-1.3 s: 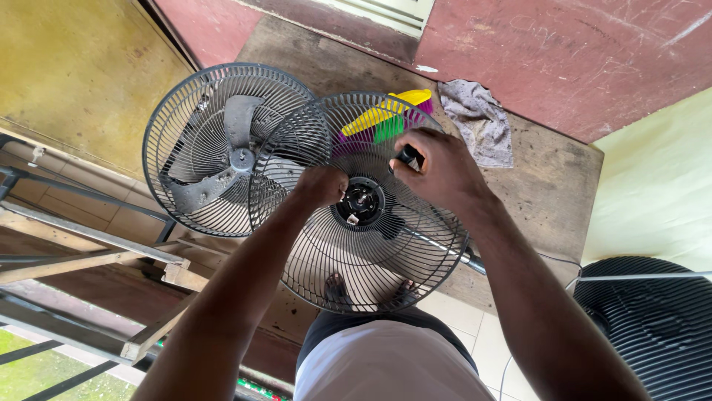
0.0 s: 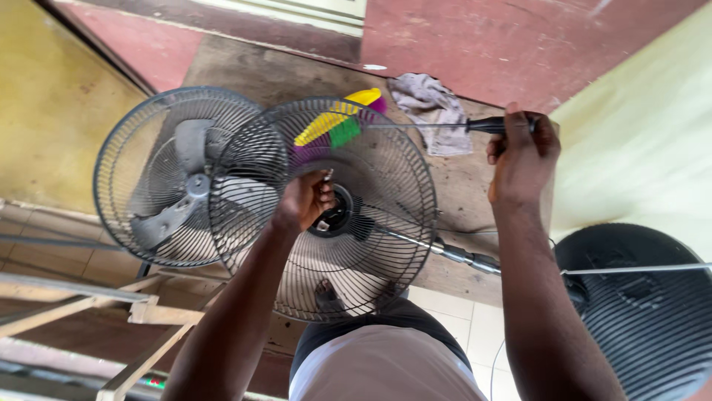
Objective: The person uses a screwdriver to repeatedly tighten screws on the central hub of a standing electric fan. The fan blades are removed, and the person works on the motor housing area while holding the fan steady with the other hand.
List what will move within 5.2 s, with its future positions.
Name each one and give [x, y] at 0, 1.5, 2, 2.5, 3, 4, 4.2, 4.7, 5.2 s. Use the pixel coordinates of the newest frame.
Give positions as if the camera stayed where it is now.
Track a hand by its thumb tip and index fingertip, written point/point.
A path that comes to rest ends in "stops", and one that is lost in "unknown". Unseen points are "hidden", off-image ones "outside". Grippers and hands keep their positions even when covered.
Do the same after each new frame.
black-handled screwdriver: [467, 125] [608, 181] [463, 173] [359, 196] [360, 203] [337, 220] [326, 228] stops
small metal clip with screw: [328, 175] [529, 205] [507, 224] hidden hidden hidden hidden hidden hidden
left hand: [322, 173]/[324, 181] [491, 199]/[493, 188] [321, 228]/[317, 230] [318, 228]/[306, 221] [327, 229]/[313, 222] [327, 227]/[312, 218] [327, 226]/[311, 217] [328, 226]/[314, 218] [325, 232]/[320, 217]
right hand: [514, 107]/[512, 125] [656, 177]/[641, 186] [488, 169]/[481, 168] [349, 198]/[355, 190] [355, 209]/[354, 198] [338, 207]/[365, 206] [331, 222]/[329, 215] [330, 219]/[326, 191] [315, 218]/[311, 196]

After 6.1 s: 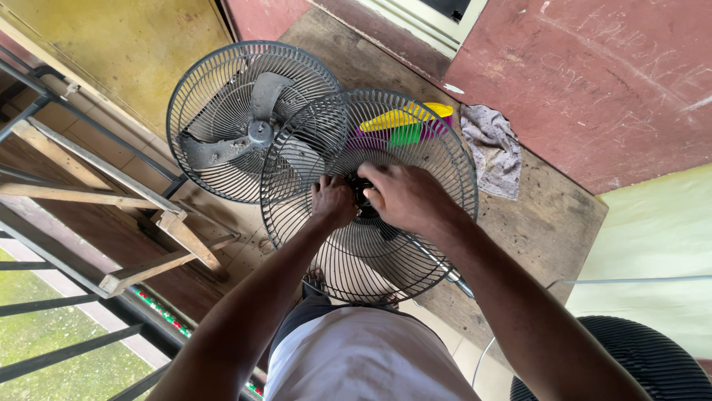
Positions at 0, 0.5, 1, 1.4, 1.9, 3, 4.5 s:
black-handled screwdriver: [382, 192] [393, 188] [399, 192] [399, 194] [391, 191] hidden [372, 203]
right hand: [366, 197]/[366, 176] [385, 195]/[393, 181] [392, 198]/[400, 185] [393, 202]/[396, 188] [390, 199]/[391, 185] [371, 198]/[385, 190] [386, 197]/[399, 192]

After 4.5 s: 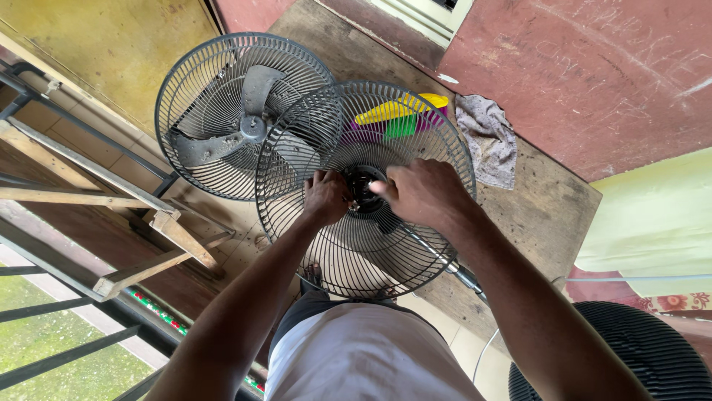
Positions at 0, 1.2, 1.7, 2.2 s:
right hand: [384, 193]/[397, 187] [372, 190]/[378, 176] [359, 192]/[366, 165] [357, 185]/[360, 160]

